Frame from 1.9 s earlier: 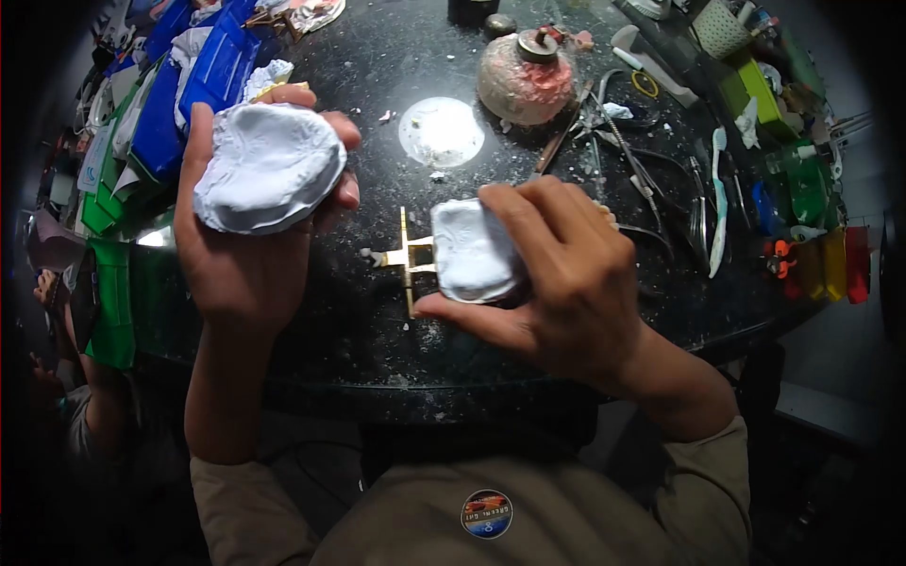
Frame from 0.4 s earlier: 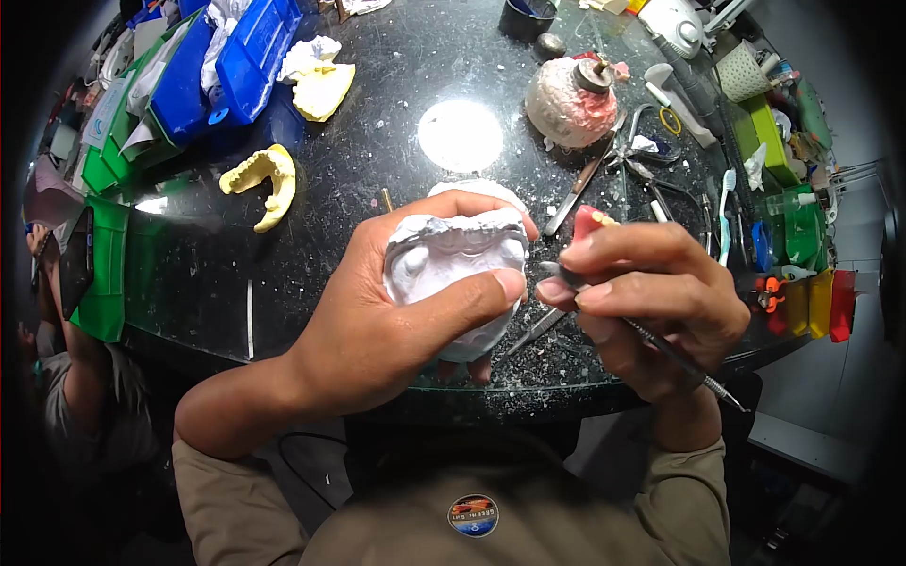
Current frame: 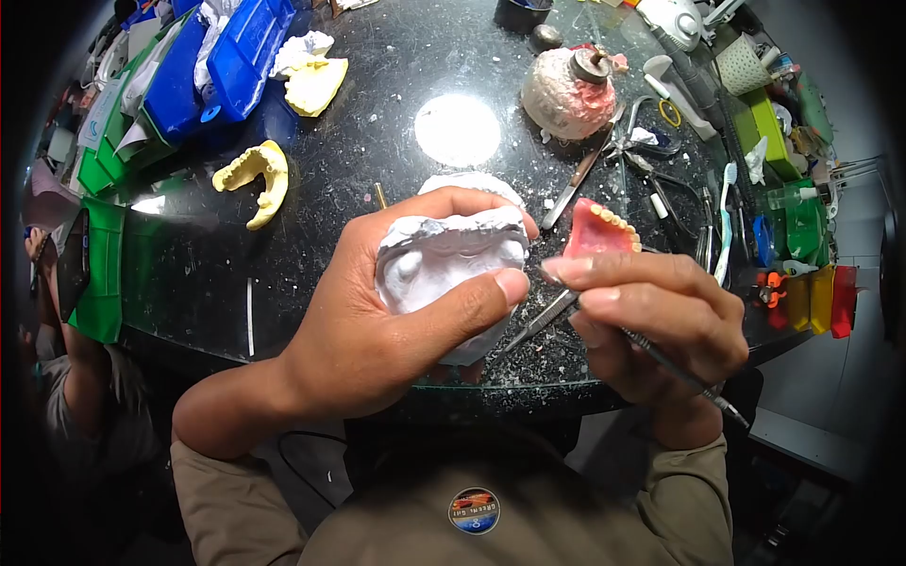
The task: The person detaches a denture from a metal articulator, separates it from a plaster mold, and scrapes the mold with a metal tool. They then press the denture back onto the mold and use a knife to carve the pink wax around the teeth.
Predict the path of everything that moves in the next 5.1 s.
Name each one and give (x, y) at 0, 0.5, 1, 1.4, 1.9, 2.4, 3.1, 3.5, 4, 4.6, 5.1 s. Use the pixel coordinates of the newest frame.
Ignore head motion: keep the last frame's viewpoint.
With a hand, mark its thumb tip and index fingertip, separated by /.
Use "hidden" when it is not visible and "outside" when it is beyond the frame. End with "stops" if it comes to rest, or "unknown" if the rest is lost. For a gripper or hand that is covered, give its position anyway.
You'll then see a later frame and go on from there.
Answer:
white plaster dental mold: (452, 269) (456, 272) (460, 277) (459, 281) (458, 286) (458, 287) (464, 283) stops
thin metal carving tool: (654, 351) (630, 372) (642, 380) (646, 389) (647, 398) (644, 402) (646, 395) (644, 342) (640, 323) (641, 331) (642, 332)
left hand: (526, 283)/(523, 226) (523, 301)/(522, 236) (531, 304)/(527, 250) (520, 306)/(520, 248) (522, 310)/(521, 251) (526, 313)/(524, 258) (535, 306)/(534, 250) (537, 300)/(535, 237) (518, 297)/(518, 229) stops
right hand: (576, 327)/(601, 301) (558, 335)/(574, 315) (563, 344)/(577, 322) (564, 351)/(576, 327) (559, 350)/(578, 333) (559, 347)/(575, 334) (561, 348)/(581, 331) (577, 326)/(599, 297) (566, 296)/(576, 281) stops

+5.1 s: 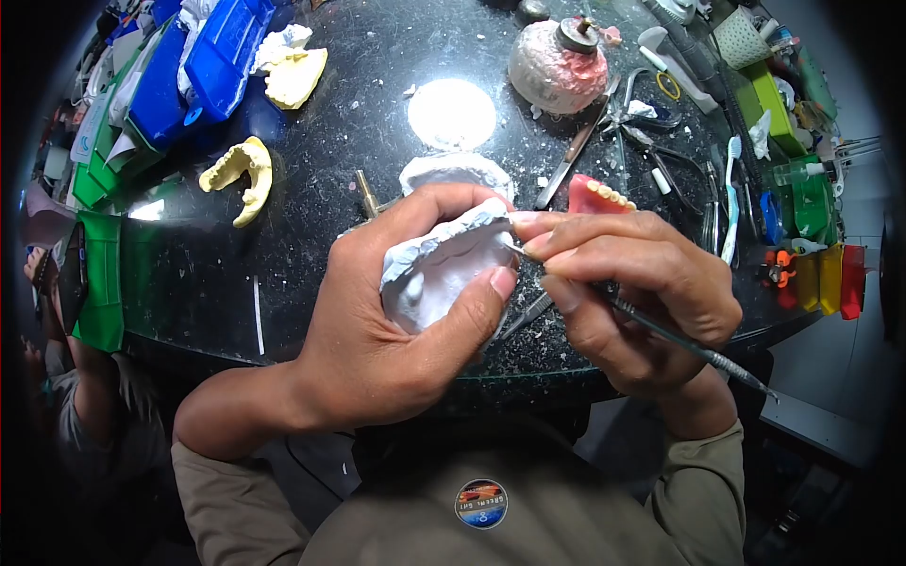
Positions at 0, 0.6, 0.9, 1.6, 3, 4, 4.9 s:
white plaster dental mold: (446, 266) (448, 265) (448, 265) (449, 270) (428, 240) (309, 89) (460, 183)
pink wax denture: (599, 197) (599, 197) (599, 197) (599, 197) (599, 197) (599, 197) (537, 190)
thin metal carving tool: (643, 317) (636, 328) (637, 329) (649, 324) (732, 191) hidden hidden
left hand: (504, 282)/(501, 208) (496, 277)/(495, 212) (494, 279)/(494, 213) (508, 296)/(513, 221) (489, 268)/(502, 187) (221, 66)/(355, 26) (379, 149)/(450, 95)
right hand: (561, 280)/(567, 260) (549, 281)/(550, 258) (550, 282)/(553, 260) (567, 291)/(574, 268) (727, 193)/(739, 206) (638, 259)/(656, 174) (509, 295)/(569, 118)

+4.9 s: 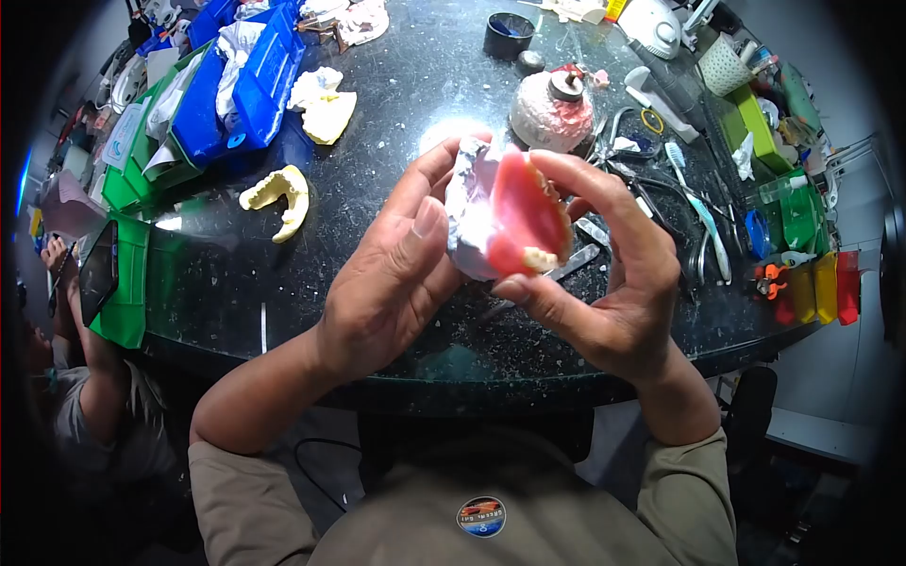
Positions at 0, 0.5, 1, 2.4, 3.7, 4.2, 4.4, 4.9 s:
white plaster dental mold: (471, 209) (472, 212) (482, 213) (523, 278) (510, 288) (509, 283) (505, 286) (513, 288)
left hand: (422, 183)/(463, 143) (467, 233)/(478, 134) (487, 259)/(488, 146) (482, 273)/(483, 218) (463, 204)/(495, 241) (462, 197)/(490, 251) (443, 180)/(484, 256) (493, 216)/(502, 243)
right hand: (508, 291)/(548, 161) (512, 300)/(541, 169) (517, 309)/(531, 183) (562, 253)/(577, 206) (554, 257)/(563, 220) (555, 252)/(562, 219) (554, 253)/(559, 222) (590, 205)/(536, 210)

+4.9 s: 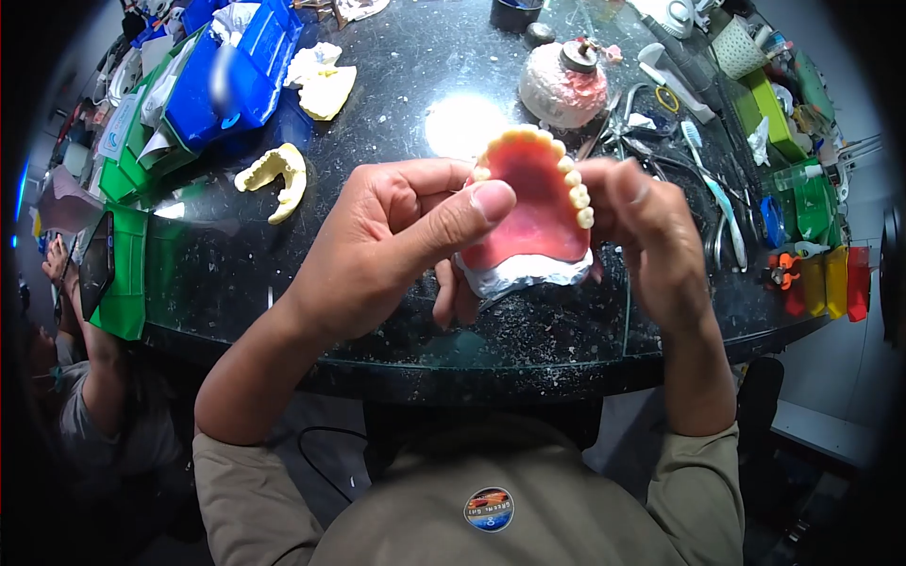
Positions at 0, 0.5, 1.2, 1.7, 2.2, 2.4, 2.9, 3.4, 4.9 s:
white plaster dental mold: (525, 269) (530, 273) (506, 235) (451, 121) (496, 107) (483, 89) (470, 91) (448, 73) (520, 169)
pink wax denture: (528, 198) (530, 203) (500, 262) (423, 116) (471, 80) (456, 72) (426, 93) (401, 75) (522, 197)
flat steel scalpel: hidden hidden hidden (641, 288) (686, 272) (702, 266) stops
wooden-handled knife: hidden (590, 153) (590, 153) (590, 153) (566, 182) hidden hidden hidden (674, 133)
wax-covered spirit lamp: (563, 83) (563, 83) (563, 83) (563, 83) (563, 83) (563, 83) (568, 81) (533, 109) (547, 98)
left hand: (503, 188)/(514, 219) (518, 224)/(522, 208) (498, 280)/(503, 227) (434, 139)/(440, 96) (506, 108)/(500, 83) (483, 92)/(490, 73) (459, 92)/(472, 71) (431, 78)/(451, 58) (531, 223)/(522, 143)
right hand: (611, 178)/(550, 184) (566, 209)/(546, 240) (527, 307)/(546, 260) (684, 269)/(673, 262) (597, 173)/(572, 159) (697, 119)/(703, 96) (579, 125)/(610, 58) (566, 158)/(595, 71) (551, 221)/(544, 168)

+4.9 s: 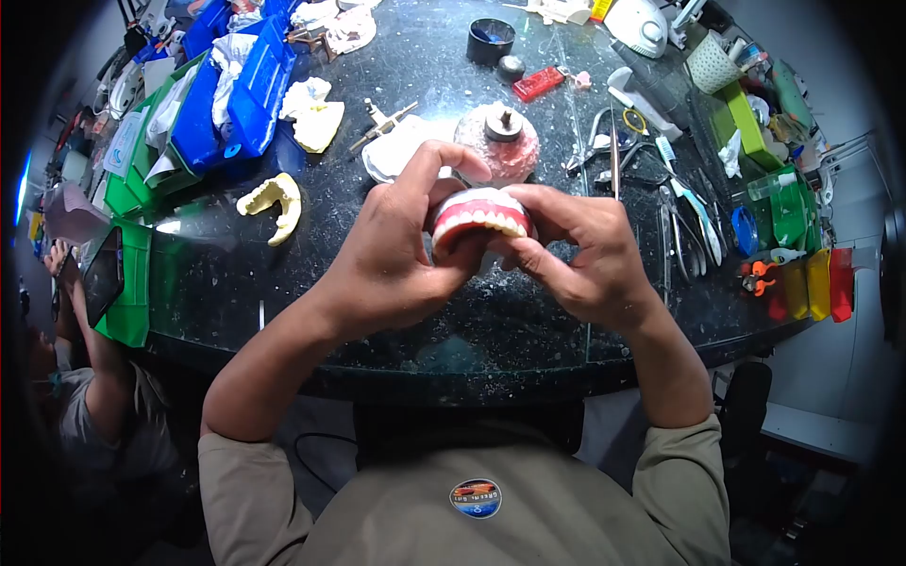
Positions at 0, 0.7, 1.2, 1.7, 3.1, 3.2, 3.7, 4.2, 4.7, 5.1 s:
white plaster dental mold: (478, 202) (506, 231) (498, 224) (487, 221) (493, 272) (492, 271) (505, 262) (507, 267) (506, 258) (493, 256)
pink wax denture: (480, 226) (508, 188) (499, 190) (488, 194) (528, 274) (528, 276) (541, 253) (542, 259) (626, 189) (623, 193)
left hand: (488, 248)/(480, 180) (498, 228)/(503, 201) (489, 224)/(494, 203) (474, 218)/(483, 194) (472, 238)/(535, 265) (477, 250)/(537, 271) (467, 183)/(550, 240) (474, 186)/(545, 244) (453, 185)/(549, 228) (441, 181)/(540, 226)
right hand: (504, 246)/(499, 201) (523, 207)/(523, 192) (513, 206)/(505, 197) (503, 219)/(501, 207) (533, 266)/(510, 225) (532, 270)/(510, 227) (537, 252)/(526, 195) (546, 228)/(536, 205) (640, 180)/(587, 143) (670, 195)/(562, 155)

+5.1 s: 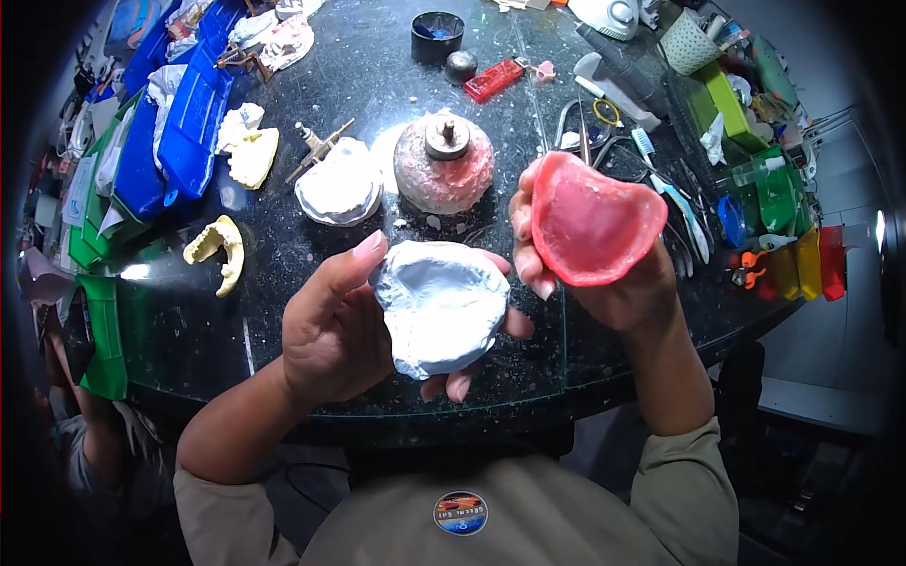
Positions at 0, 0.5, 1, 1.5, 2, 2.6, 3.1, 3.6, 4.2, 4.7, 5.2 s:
pink wax denture: (595, 221) (593, 236) (593, 247) (594, 245) (589, 251) (581, 252) (579, 253) (578, 252) (574, 263) (573, 255) (544, 271)
left hand: (369, 226)/(496, 261) (342, 225)/(482, 268) (354, 223)/(476, 258) (342, 222)/(476, 260) (350, 223)/(481, 253) (340, 220)/(471, 252) (356, 213)/(484, 248) (348, 216)/(478, 244) (354, 215)/(483, 246) (343, 210)/(476, 247) (351, 213)/(488, 251)
right hand: (655, 229)/(518, 171) (670, 214)/(508, 215) (655, 196)/(499, 223) (678, 189)/(506, 211) (662, 230)/(500, 228) (629, 231)/(505, 227) (630, 238)/(501, 220) (630, 225)/(497, 227) (609, 249)/(498, 224) (591, 235)/(506, 215) (544, 231)/(528, 207)

